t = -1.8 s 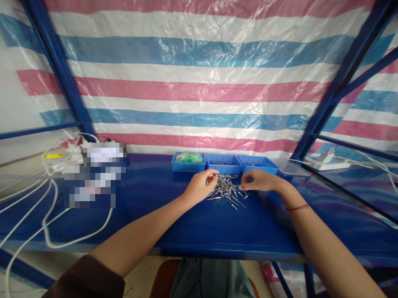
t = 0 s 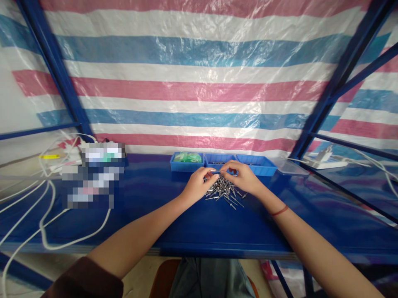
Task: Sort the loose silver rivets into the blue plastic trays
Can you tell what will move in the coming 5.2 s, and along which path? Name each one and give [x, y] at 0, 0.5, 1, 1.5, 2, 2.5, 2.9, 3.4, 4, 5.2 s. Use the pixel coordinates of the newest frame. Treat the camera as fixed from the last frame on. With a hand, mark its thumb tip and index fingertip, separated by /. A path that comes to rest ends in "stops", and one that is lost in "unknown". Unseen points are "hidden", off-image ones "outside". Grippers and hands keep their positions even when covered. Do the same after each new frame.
left hand: [217, 176]/[216, 172] [217, 179]/[219, 178] [216, 180]/[220, 180] [216, 181]/[220, 180] [220, 181]/[220, 180] [219, 178]/[220, 180] [220, 178]/[221, 180] [216, 175]/[216, 175] [218, 185]/[219, 181] [213, 183]/[215, 180]
right hand: [224, 171]/[222, 173] [253, 159]/[254, 160] [233, 180]/[232, 180] [236, 180]/[233, 183] [220, 175]/[223, 177] [217, 173]/[217, 175] [218, 174]/[216, 175] [218, 172]/[217, 173] [252, 159]/[253, 158] [221, 185]/[220, 188]

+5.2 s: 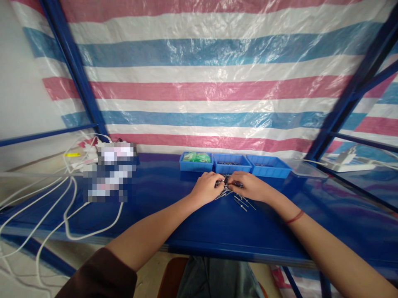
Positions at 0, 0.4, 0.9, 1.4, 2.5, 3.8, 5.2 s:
silver rivet: hidden [227, 181] [227, 172] [228, 173] hidden hidden hidden
silver rivet: hidden hidden [224, 203] [224, 203] [226, 200] [224, 177] [226, 167]
left hand: [223, 183]/[225, 180] [224, 182]/[224, 185] [225, 175]/[228, 178] [228, 177]/[229, 176] [225, 200]/[223, 199] [225, 184]/[223, 185] [222, 169]/[221, 169]
right hand: [231, 186]/[230, 189] [232, 180]/[228, 183] [230, 172]/[228, 170] [230, 172]/[230, 174] [264, 158]/[265, 157] [226, 174]/[226, 177] [228, 170]/[226, 169]

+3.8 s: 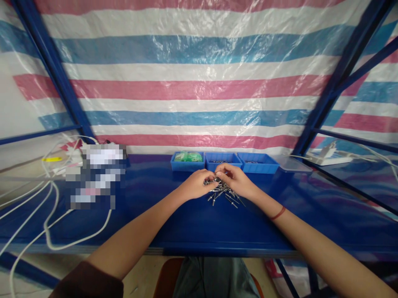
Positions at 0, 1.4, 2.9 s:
silver rivet: [215, 175] [216, 166] hidden
left hand: [216, 182]/[214, 183] [213, 168]/[211, 168] [214, 185]/[214, 182]
right hand: [216, 173]/[216, 176] [217, 169]/[216, 168] [216, 182]/[214, 185]

